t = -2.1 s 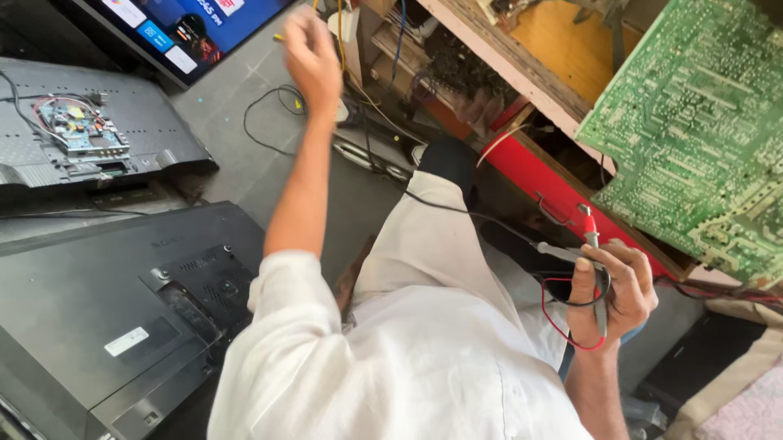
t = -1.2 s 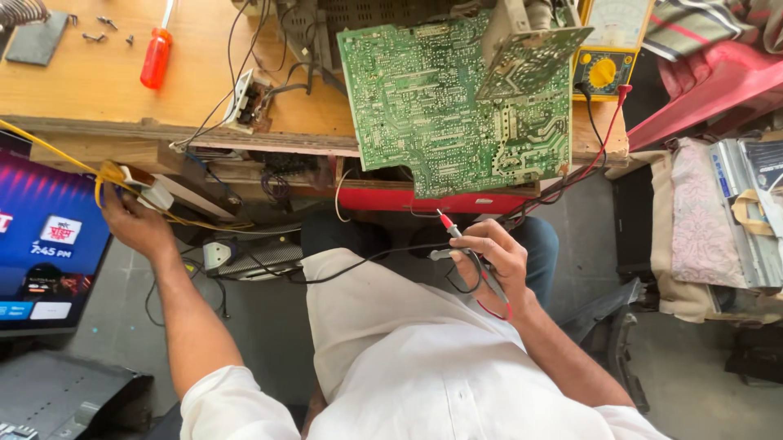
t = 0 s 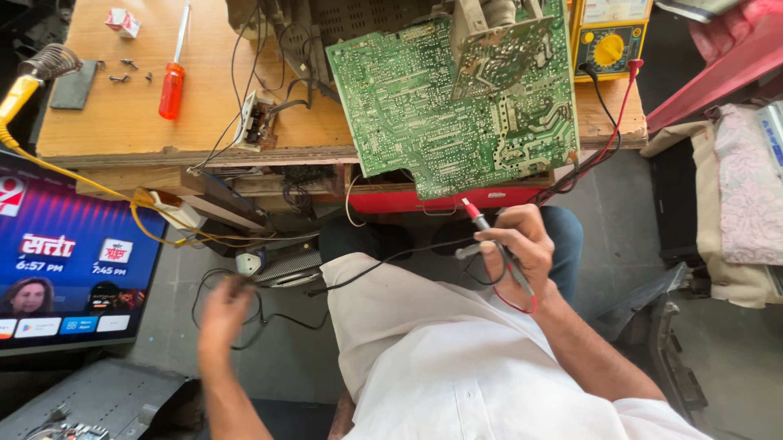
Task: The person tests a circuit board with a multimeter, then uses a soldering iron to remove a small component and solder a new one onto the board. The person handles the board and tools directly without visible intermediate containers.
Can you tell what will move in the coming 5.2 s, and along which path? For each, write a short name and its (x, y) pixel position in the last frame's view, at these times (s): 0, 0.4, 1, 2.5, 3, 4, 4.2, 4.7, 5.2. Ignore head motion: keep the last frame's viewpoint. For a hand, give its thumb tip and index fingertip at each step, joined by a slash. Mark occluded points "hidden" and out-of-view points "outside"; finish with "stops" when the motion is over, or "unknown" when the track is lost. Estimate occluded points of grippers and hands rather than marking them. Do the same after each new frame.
red and black multimeter probes: (499, 247) (552, 240) (668, 150) (622, 56) (630, 59) (635, 45) (624, 94) (578, 194) (552, 205)
small brown socket circuit board: (499, 57) (499, 57) (499, 57) (509, 52) (511, 51) (519, 57) (512, 65) (506, 125) (487, 138)
black power plug with cord: (237, 285) (425, 290) (404, 285) stops
left hand: (257, 276)/(248, 263) (428, 299)/(434, 281) (421, 134)/(427, 118) (455, 100)/(466, 93) (455, 100)/(466, 94) (467, 114)/(475, 106) (452, 107)/(465, 95) (448, 118)/(455, 114) (444, 121)/(445, 107)
right hand: (478, 241)/(480, 232) (537, 225)/(530, 223) (632, 86)/(633, 89) (591, 20)/(579, 19) (596, 22)/(593, 22) (600, 19)/(595, 17) (591, 52)/(591, 47) (544, 141)/(549, 131) (519, 167)/(522, 156)

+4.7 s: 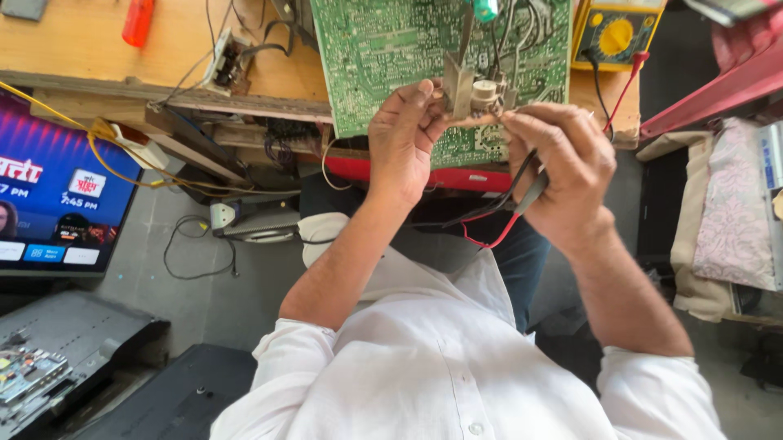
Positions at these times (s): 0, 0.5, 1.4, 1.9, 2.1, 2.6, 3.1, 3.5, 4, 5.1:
red and black multimeter probes: (533, 187) (513, 195) (482, 185) (479, 181) (478, 176) (482, 174) (481, 202) (464, 183) (463, 183) (493, 182)
small brown socket circuit board: (475, 104) (451, 119) (399, 115) (390, 116) (390, 115) (389, 115) (404, 108) (408, 105) (409, 103) (400, 116)
left hand: (420, 89)/(430, 85) (417, 91)/(419, 76) (372, 84)/(361, 69) (367, 84)/(355, 73) (367, 84)/(354, 70) (367, 83)/(355, 71) (378, 81)/(370, 69) (393, 83)/(384, 74) (394, 84)/(383, 77) (386, 88)/(375, 80)
right hand: (509, 126)/(513, 115) (486, 151)/(490, 139) (452, 157)/(447, 135) (448, 156)/(441, 134) (447, 152)/(438, 132) (450, 150)/(440, 132) (436, 181)/(466, 118) (425, 165)/(444, 98) (427, 164)/(442, 106) (463, 149)/(479, 120)

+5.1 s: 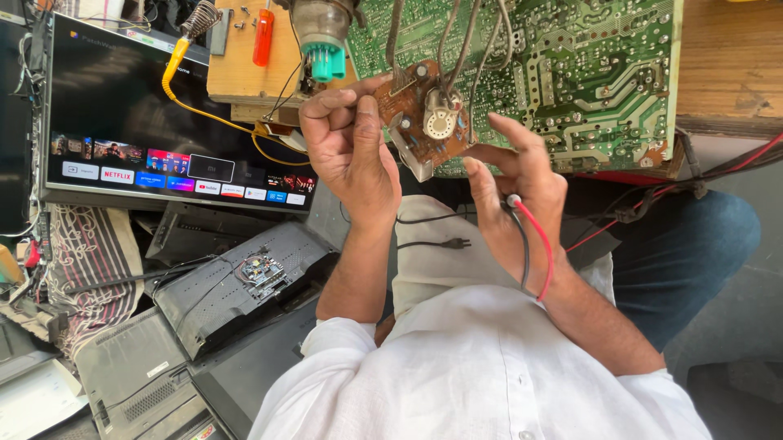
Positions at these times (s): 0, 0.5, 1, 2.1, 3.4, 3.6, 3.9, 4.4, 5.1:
red and black multimeter probes: (510, 203) (493, 207) (492, 202) (488, 194) (494, 200) (493, 202) (496, 209) (513, 214) (530, 212)
small brown socket circuit board: (423, 117) (419, 117) (419, 117) (420, 118) (421, 117) (420, 117) (425, 119) (455, 134) (510, 139)
left hand: (369, 106)/(349, 103) (365, 103)/(346, 100) (365, 105)/(347, 101) (363, 104)/(350, 99) (364, 100)/(353, 86) (364, 99)/(352, 85) (367, 107)/(354, 95) (405, 124)/(398, 111) (485, 151)/(465, 106)
right hand: (471, 162)/(496, 124) (454, 165)/(470, 114) (455, 163)/(465, 117) (448, 159)/(452, 121) (452, 165)/(462, 129) (452, 167)/(462, 127) (451, 172)/(473, 121) (456, 195)/(491, 128) (538, 193)/(489, 183)

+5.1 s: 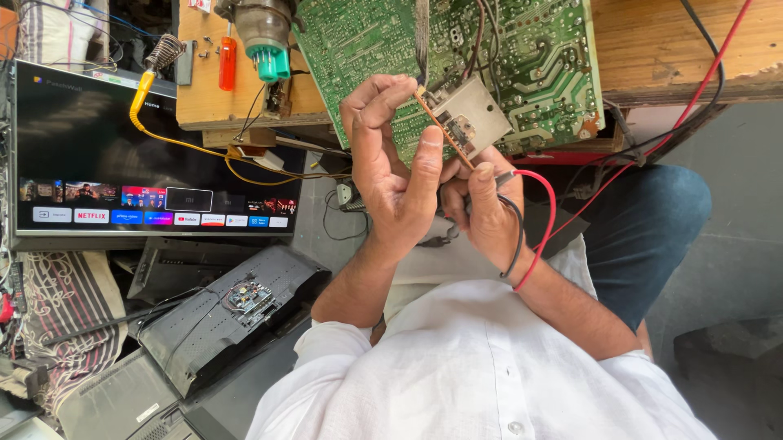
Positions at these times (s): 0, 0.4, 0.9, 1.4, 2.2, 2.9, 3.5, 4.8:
red and black multimeter probes: (487, 189) (488, 186) (480, 187) (474, 189) (473, 188) (474, 186) (473, 186) (456, 191)
small brown socket circuit board: (458, 122) (457, 122) (448, 119) (443, 127) (443, 131) (442, 133) (439, 134) (415, 124)
left hand: (435, 133)/(410, 94) (441, 141)/(410, 94) (444, 139)/(410, 90) (393, 116)/(403, 102) (398, 130)/(396, 114) (402, 136)/(391, 116) (398, 137)/(387, 118) (368, 119)/(363, 117)
right hand: (489, 169)/(449, 169) (486, 170)/(443, 157) (464, 167)/(444, 146) (470, 171)/(442, 171) (478, 167)/(433, 140) (482, 167)/(434, 141) (475, 171)/(434, 139) (417, 172)/(449, 115)

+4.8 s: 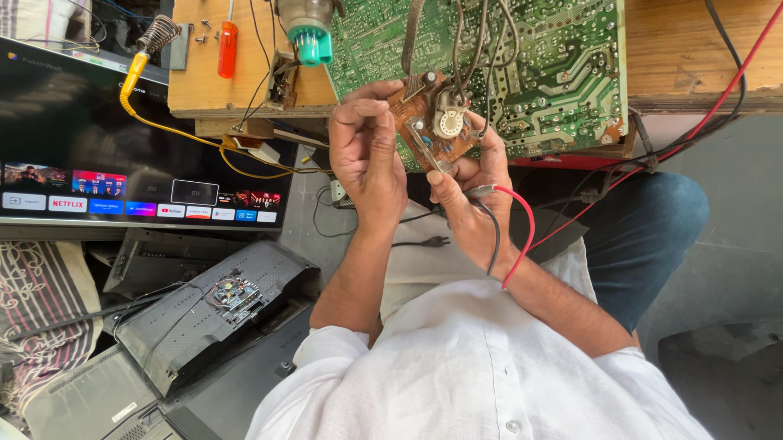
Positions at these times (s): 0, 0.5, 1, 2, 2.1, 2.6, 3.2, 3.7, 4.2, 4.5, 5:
red and black multimeter probes: (473, 193) (477, 201) (557, 192) outside outside outside (740, 15) (733, 9) (673, 40) (687, 34) outside
large green circuit board: (477, 59) (477, 59) (477, 59) (477, 59) (461, 53) (463, 53) (437, 75) (435, 76) (429, 78) (417, 73) outside
small brown socket circuit board: (436, 122) (435, 127) (491, 120) hidden hidden hidden outside outside outside outside outside
left hand: (388, 116)/(384, 114) (387, 119)/(377, 111) (427, 130)/(416, 111) (305, 35)/(294, 2) (315, 39)/(308, 6) (337, 57)/(333, 24) (293, 92)/(283, 61) (287, 91)/(273, 68) (275, 81)/(269, 44) (223, 78)/(208, 35) (152, 89)/(112, 95)
right hand: (434, 172)/(468, 114) (428, 182)/(467, 118) (477, 172)/(534, 101) outside outside outside outside outside outside outside outside

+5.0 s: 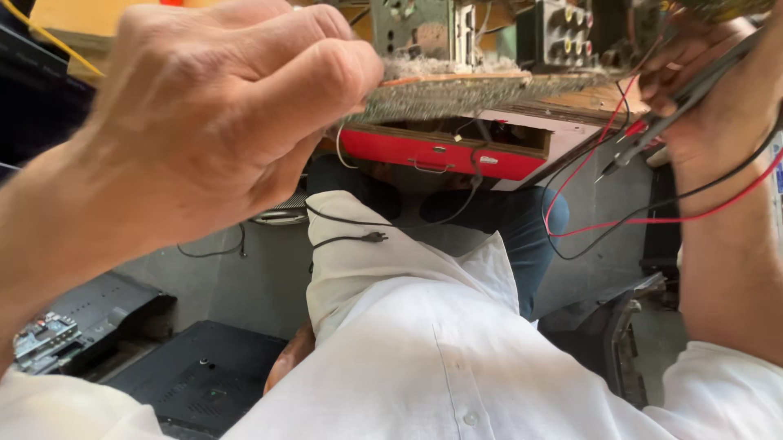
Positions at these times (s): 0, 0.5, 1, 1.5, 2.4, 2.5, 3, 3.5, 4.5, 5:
red and black multimeter probes: (673, 110) (669, 77) (589, 135) (551, 151) (547, 165) (549, 167) (545, 185) (530, 182) (548, 168) (557, 171)
large green circuit board: (489, 73) (468, 47) (418, 70) (416, 73) (420, 91) (418, 94) (417, 106) (411, 110) (428, 98) (451, 70)
small brown socket circuit board: (722, 7) (681, 21) (641, 35) (583, 98) (594, 106) (589, 106) (594, 116) (593, 111) (611, 96) (614, 106)
left hand: (351, 81)/(355, 77) (299, 68)/(304, 63) (282, 80)/(274, 75) (312, 110)/(309, 101) (310, 114)/(316, 103) (311, 113)/(317, 102) (311, 105)/(316, 89) (312, 104)/(313, 86) (331, 85)/(329, 65) (345, 88)/(341, 67)
right hand: outside/(673, 44) outside/(691, 34) (683, 72)/(587, 86) (622, 103)/(555, 125) (551, 143)/(553, 122) (528, 147)/(545, 123) (536, 140)/(530, 140) (532, 133)/(524, 131) (546, 114)/(545, 114) (552, 118)/(547, 121)

